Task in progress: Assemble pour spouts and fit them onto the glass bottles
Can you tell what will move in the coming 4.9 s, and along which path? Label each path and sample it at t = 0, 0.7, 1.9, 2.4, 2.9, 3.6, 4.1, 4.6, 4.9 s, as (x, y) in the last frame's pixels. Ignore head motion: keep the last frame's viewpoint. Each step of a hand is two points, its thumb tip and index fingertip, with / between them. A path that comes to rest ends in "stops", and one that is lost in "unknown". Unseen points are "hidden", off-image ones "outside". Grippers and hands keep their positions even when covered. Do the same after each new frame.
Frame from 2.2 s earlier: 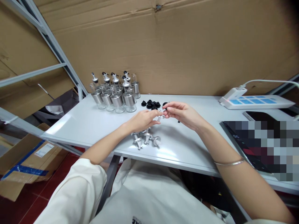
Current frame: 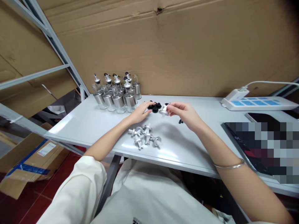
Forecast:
left hand: (151, 110)/(155, 104) (152, 113)/(157, 108) (153, 116)/(155, 115) (149, 114)/(153, 113) (153, 116)/(155, 113) (155, 116)/(155, 112) (156, 112)/(156, 107) stops
right hand: (165, 106)/(168, 113) (166, 106)/(169, 112) (166, 107)/(168, 112) (169, 106)/(170, 108) (170, 105)/(171, 106) (167, 106)/(168, 108) (165, 109)/(169, 110) stops

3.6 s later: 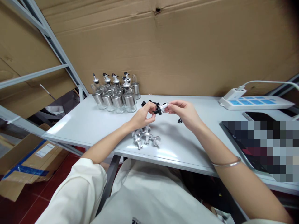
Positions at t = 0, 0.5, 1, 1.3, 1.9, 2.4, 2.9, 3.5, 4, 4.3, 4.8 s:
left hand: (154, 116)/(154, 112) (155, 111)/(155, 107) (157, 112)/(153, 106) (156, 113)/(154, 107) (157, 115)/(154, 110) (158, 116)/(154, 110) (158, 117)/(155, 111) (158, 115)/(156, 109) (159, 115)/(155, 110) (161, 119)/(157, 114) (161, 119)/(159, 113)
right hand: (166, 106)/(167, 107) (164, 109)/(168, 110) (163, 108)/(167, 111) (163, 109)/(167, 111) (163, 113)/(167, 115) (162, 113)/(166, 115) (161, 114)/(166, 116) (160, 114)/(161, 117) (161, 111)/(161, 111) (159, 114)/(160, 112) (159, 114)/(161, 113)

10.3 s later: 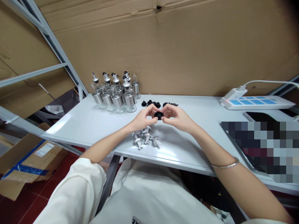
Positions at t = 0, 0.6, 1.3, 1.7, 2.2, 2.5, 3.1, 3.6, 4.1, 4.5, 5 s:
left hand: (157, 120)/(158, 113) (157, 121)/(158, 115) (156, 122)/(158, 116) (157, 120)/(156, 113) (156, 118)/(157, 110) (157, 116)/(157, 108) (157, 116)/(160, 110) (156, 116)/(161, 110) (157, 116)/(161, 111) (158, 118)/(162, 108) (159, 119)/(160, 111)

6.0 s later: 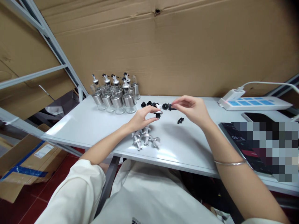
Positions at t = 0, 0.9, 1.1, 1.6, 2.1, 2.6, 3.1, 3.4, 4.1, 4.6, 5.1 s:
silver metal pour spout: (159, 111) (160, 113) (160, 114) (161, 116) (161, 115) (162, 115) stops
black rubber stopper: (158, 116) (158, 118) (159, 119) (159, 119) (159, 119) stops
black flip cap with lever: (171, 109) (174, 110) (172, 113) (163, 124) (165, 125) (167, 110) (168, 108) (167, 110) stops
left hand: (158, 120)/(160, 111) (159, 122)/(161, 115) (159, 122)/(162, 115) (159, 123)/(162, 115) (159, 123)/(162, 116) (158, 123)/(164, 117) (158, 122)/(165, 118) (157, 122)/(166, 119) (159, 124)/(166, 121) (159, 124)/(165, 118) (158, 124)/(164, 119)
right hand: (173, 105)/(173, 106) (177, 113)/(172, 111) (175, 115)/(169, 114) (166, 126)/(161, 125) (164, 122)/(163, 125) (167, 109)/(163, 108) (169, 106)/(168, 105) (167, 108)/(166, 107) (165, 111)/(164, 109) (166, 109)/(162, 108) (166, 110)/(165, 109)

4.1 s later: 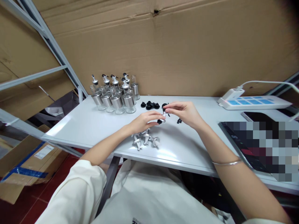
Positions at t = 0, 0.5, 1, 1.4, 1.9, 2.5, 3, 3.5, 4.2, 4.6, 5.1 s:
black rubber stopper: (160, 121) (161, 121) (160, 121) (161, 121) (160, 118) (164, 123) (165, 126) (164, 125) (161, 119) (162, 121) (163, 124)
black flip cap with lever: (166, 111) (166, 109) (166, 109) (166, 108) (164, 105) (168, 109) (168, 112) (168, 110) (164, 106) (165, 106) (168, 109)
left hand: (158, 123)/(166, 120) (159, 123)/(164, 118) (158, 124)/(164, 119) (159, 123)/(163, 117) (159, 122)/(163, 113) (162, 126)/(167, 119) (161, 128)/(168, 121) (161, 127)/(169, 120) (160, 123)/(163, 115) (160, 124)/(163, 115) (160, 126)/(164, 119)
right hand: (165, 110)/(163, 109) (166, 109)/(162, 108) (165, 110)/(164, 109) (165, 108)/(165, 108) (171, 103)/(166, 108) (170, 111)/(164, 113) (172, 114)/(165, 117) (172, 114)/(165, 116) (167, 112)/(163, 103) (170, 107)/(164, 108) (171, 113)/(164, 114)

